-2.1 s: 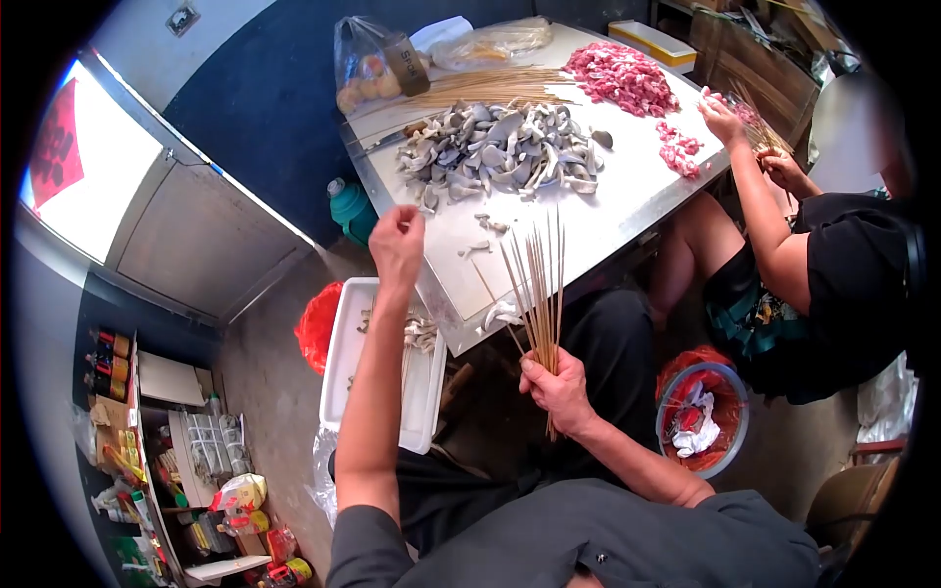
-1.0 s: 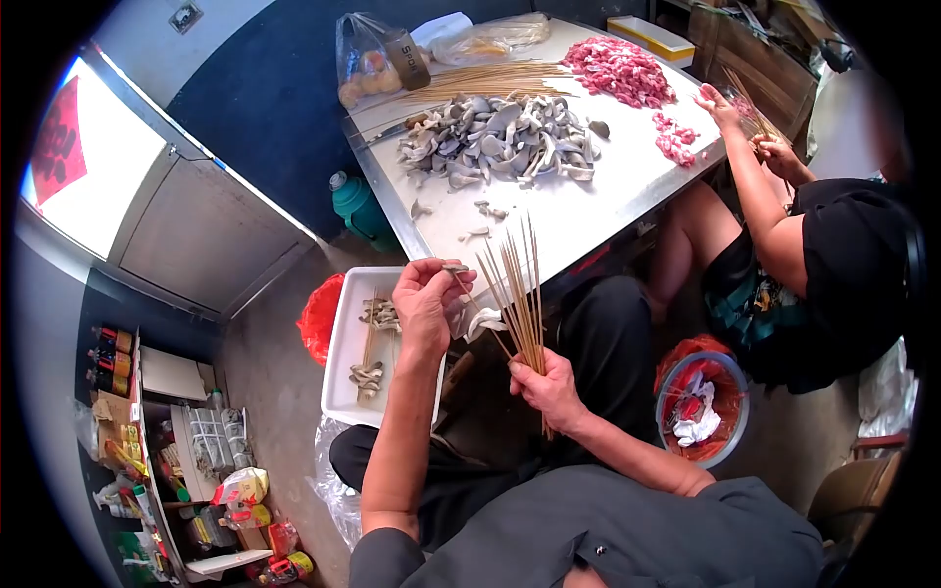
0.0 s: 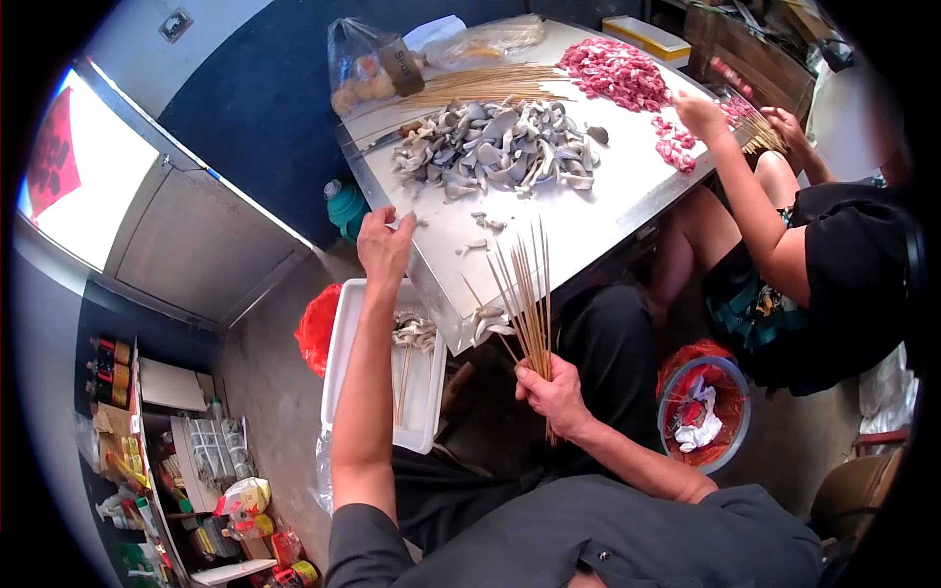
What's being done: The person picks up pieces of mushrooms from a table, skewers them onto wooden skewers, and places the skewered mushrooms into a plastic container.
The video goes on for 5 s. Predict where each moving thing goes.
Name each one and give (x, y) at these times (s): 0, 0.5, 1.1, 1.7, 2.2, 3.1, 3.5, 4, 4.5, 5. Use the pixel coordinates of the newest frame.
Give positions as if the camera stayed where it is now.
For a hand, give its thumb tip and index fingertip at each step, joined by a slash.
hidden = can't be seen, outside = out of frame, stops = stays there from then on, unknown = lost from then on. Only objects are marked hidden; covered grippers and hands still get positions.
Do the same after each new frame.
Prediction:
bundle of wooden skewers: (534, 329) (531, 328) (525, 340) (525, 344) (552, 319) (539, 332) (535, 333) (550, 316) (553, 316) (553, 323)
wooden skewer with mushrooms: (493, 325) (489, 325) (482, 340) (482, 346) (508, 307) (495, 325) (492, 329) (507, 302) (510, 303) (510, 312)
gray mushroom piece: (488, 313) (484, 315) (477, 329) hidden hidden hidden hidden hidden hidden hidden
small mushroom piece: (418, 222) (431, 244) (441, 293) (455, 323) (503, 295) hidden hidden hidden hidden hidden
gray mushroom piece: hidden hidden hidden hidden (440, 192) (465, 271) (466, 277) (490, 289) (496, 288) (492, 296)
pale mushroom piece: hidden hidden hidden hidden hidden hidden hidden hidden (465, 179) (438, 219)
left hand: (405, 217)/(398, 215) (434, 238)/(428, 235) (439, 292)/(432, 286) (441, 293)/(439, 300) (449, 193)/(445, 183) (449, 268)/(449, 266) (451, 278)/(448, 275) (454, 214)/(454, 209) (462, 185)/(456, 180) (454, 215)/(452, 211)
right hand: (521, 369)/(521, 368) (520, 371)/(519, 373) (516, 385)/(515, 385) (515, 388)/(514, 388) (535, 359)/(534, 359) (527, 374)/(526, 374) (524, 376)/(523, 376) (534, 357)/(533, 358) (536, 355)/(535, 356) (537, 364)/(535, 364)

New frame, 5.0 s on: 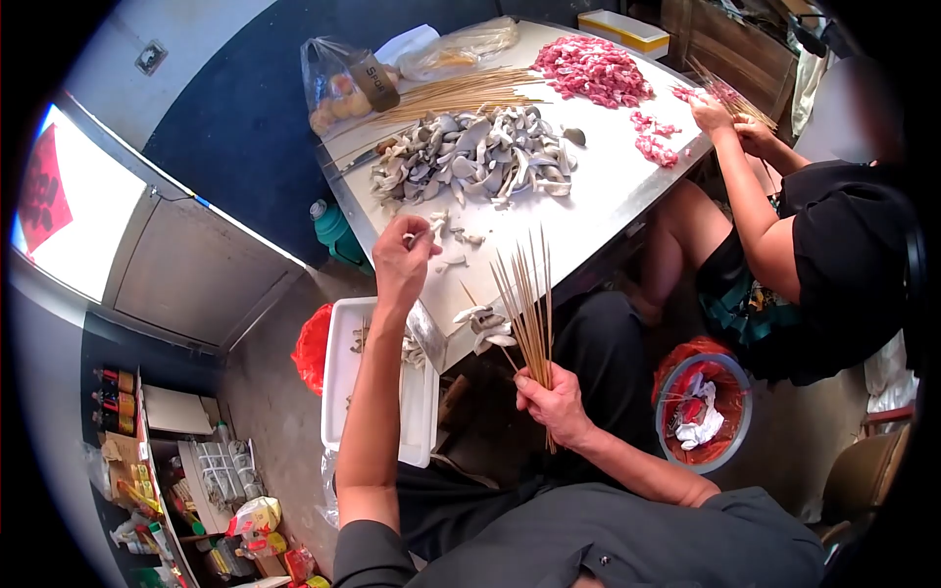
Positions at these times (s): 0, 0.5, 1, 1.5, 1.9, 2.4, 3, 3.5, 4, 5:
wooden skewer with mushrooms: (491, 328) (485, 336) (481, 339) (488, 339) (491, 332) (494, 324) (487, 337) (488, 338) (489, 339) (516, 326)
pale mushroom piece: (413, 240) (451, 293) (441, 292) (471, 321) hidden hidden hidden hidden hidden hidden
gray mushroom piece: (438, 225) (438, 225) (438, 225) (438, 225) (438, 225) (444, 231) (459, 290) (460, 308) (474, 327) hidden
left hand: (429, 234)/(427, 230) (452, 295)/(445, 285) (445, 295)/(435, 287) (458, 323)/(463, 316) (432, 230)/(430, 221) (431, 230)/(442, 222) (445, 291)/(447, 280) (447, 310)/(450, 299) (479, 333)/(473, 318) (486, 188)/(490, 178)

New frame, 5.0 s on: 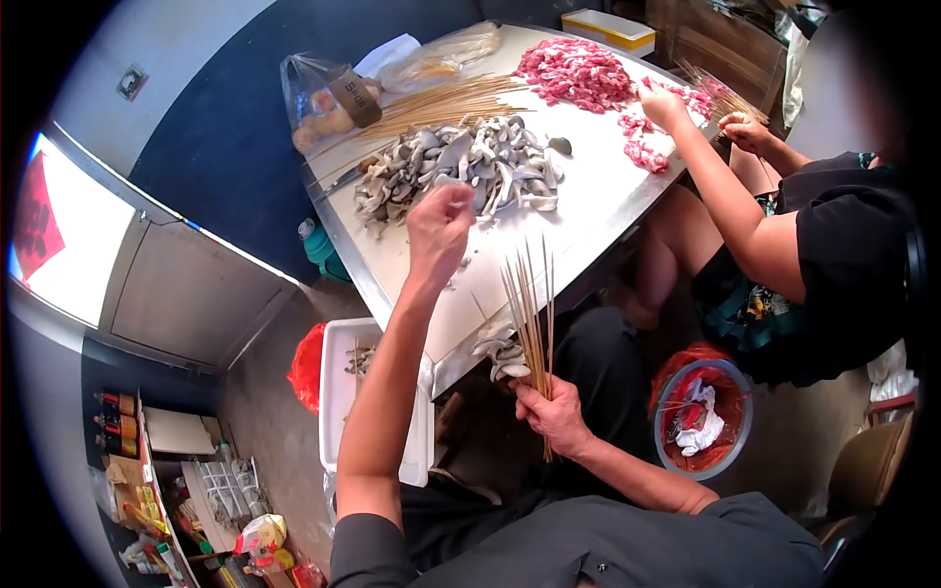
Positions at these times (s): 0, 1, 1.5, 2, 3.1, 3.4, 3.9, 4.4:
bundle of wooden skewers: (537, 347) (536, 349) (537, 352) (533, 366) (525, 382) (521, 382) (486, 397) (462, 434)
wooden skewer with mushrooms: (504, 350) (505, 354) (505, 352) (501, 367) (492, 383) (492, 390) (424, 380) (356, 421)
large gray mushroom piece: hidden hidden (452, 213) (424, 285) (463, 343) (479, 364) hidden hidden
left hand: (467, 209)/(472, 198) (529, 175)/(523, 168) (455, 216)/(454, 199) (419, 291)/(416, 279) (445, 351)/(450, 340) (467, 376)/(467, 370) (400, 401)/(397, 391) (357, 430)/(349, 415)
right hand: (521, 386)/(513, 385) (522, 387)/(515, 389) (522, 389)/(515, 390) (520, 404)/(513, 404) (514, 419)/(509, 419) (507, 420)/(501, 421) (489, 434)/(485, 429) (476, 461)/(471, 463)

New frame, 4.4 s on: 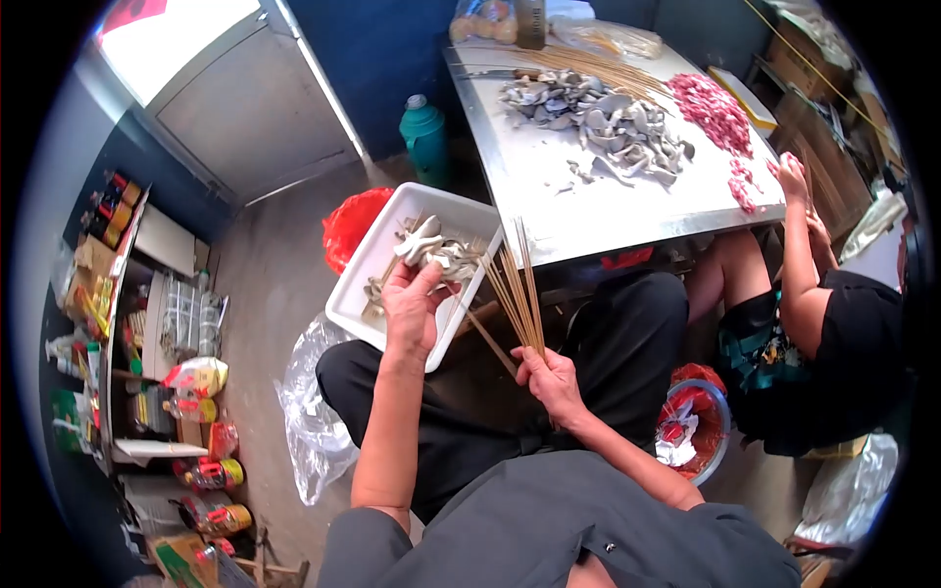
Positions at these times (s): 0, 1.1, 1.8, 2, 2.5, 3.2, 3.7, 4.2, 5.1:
bundle of wooden skewers: (525, 320) (498, 353) (488, 359) (501, 351) (507, 348) (508, 346) (518, 348) stops
wooden skewer with mushrooms: (434, 257) (416, 292) (411, 295) (410, 295) (408, 295) (411, 291) (438, 298) (445, 297) (462, 316)
left hand: (435, 263)/(432, 247) (425, 300)/(418, 287) (423, 299)/(415, 287) (422, 300)/(413, 287) (420, 299)/(412, 287) (423, 299)/(416, 287) (444, 307)/(437, 290) (442, 297)/(444, 284) (438, 298)/(447, 295)
right hand: (528, 351)/(514, 356) (500, 393)/(508, 388) (493, 394)/(502, 398) (500, 388)/(504, 395) (502, 385)/(504, 389) (503, 384)/(506, 387) (507, 385)/(509, 387) (509, 380)/(511, 385) (512, 378)/(512, 382)

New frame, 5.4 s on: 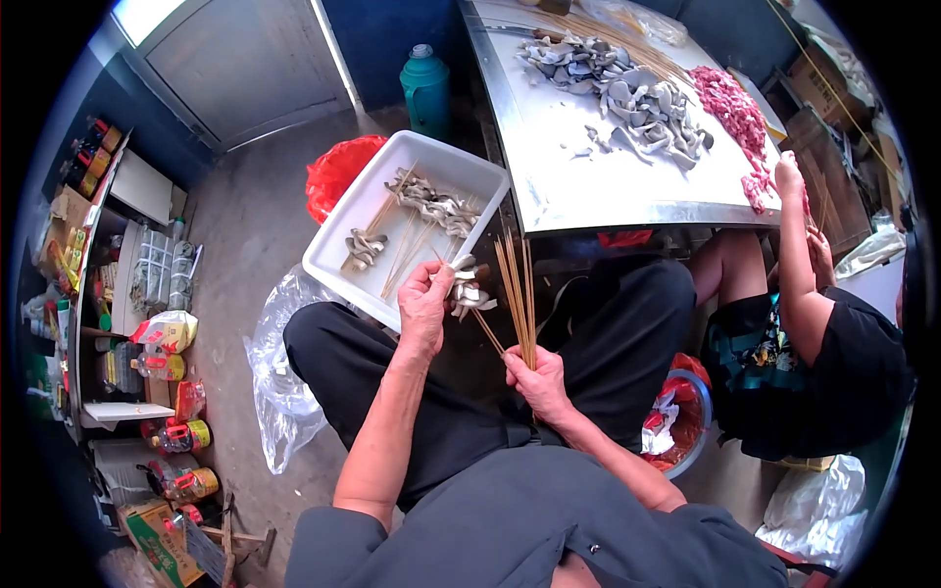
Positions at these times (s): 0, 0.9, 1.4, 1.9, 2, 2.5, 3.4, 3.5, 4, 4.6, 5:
bundle of wooden skewers: (522, 318) (513, 298) (514, 294) (503, 307) (498, 309) (515, 294) (487, 303) (473, 308) (486, 311) (529, 307) (533, 302)
wooden skewer with mushrooms: (468, 291) (484, 299) (488, 309) (463, 301) (459, 310) (364, 239) (391, 253) (393, 251) (400, 254) (443, 239) hidden
left hand: (447, 265)/(451, 264) (465, 275)/(469, 275) (473, 285)/(475, 287) (451, 308)/(463, 282) (444, 317)/(465, 297) (349, 245)/(357, 232) (381, 269)/(370, 272) (381, 269)/(369, 273) (399, 255)/(395, 241) (554, 105)/(552, 99) (643, 118)/(638, 113)
right hand: (507, 356)/(504, 358) (501, 332)/(498, 331) (498, 330)/(493, 336) (499, 344)/(493, 348) (495, 347)/(488, 350) (509, 334)/(502, 340) (491, 331)/(484, 343) (485, 334)/(477, 348) (495, 346)/(482, 348) (529, 351)/(521, 351) (538, 349)/(524, 345)

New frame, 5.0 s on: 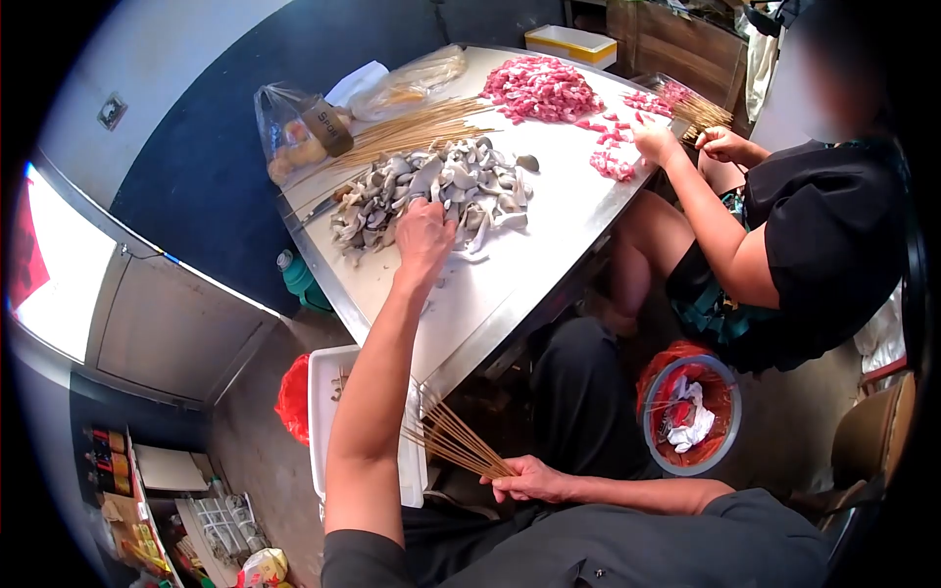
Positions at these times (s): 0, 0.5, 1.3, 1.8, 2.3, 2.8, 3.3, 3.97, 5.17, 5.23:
bundle of wooden skewers: (470, 448) (473, 448) (506, 412) (500, 399) (494, 398) (530, 366) (534, 369) (511, 393) (551, 363) (549, 362)
flat gray mushroom piece: hidden (440, 263) (424, 305) (415, 354) (406, 362) (470, 351) (474, 352) (448, 383) (498, 344) (497, 346)
long mushroom piece: (469, 257) (469, 257) (469, 257) (469, 257) (469, 257) (469, 257) (439, 279) (420, 327) (491, 334) (490, 334)
left hand: (448, 221)/(442, 219) (435, 271)/(432, 272) (411, 307)/(408, 300) (396, 365)/(397, 360) (392, 370)/(393, 366) (430, 286)/(423, 272) (427, 289)/(424, 286) (402, 347)/(399, 343) (470, 240)/(465, 242) (458, 248)/(456, 250)
right hand: (496, 482)/(485, 482) (493, 484)/(497, 480) (513, 460)/(511, 459) (503, 441)/(503, 440) (496, 441)/(497, 440) (514, 409)/(513, 410) (519, 411)/(518, 411) (503, 434)/(502, 432) (531, 403)/(530, 404) (531, 404)/(530, 405)

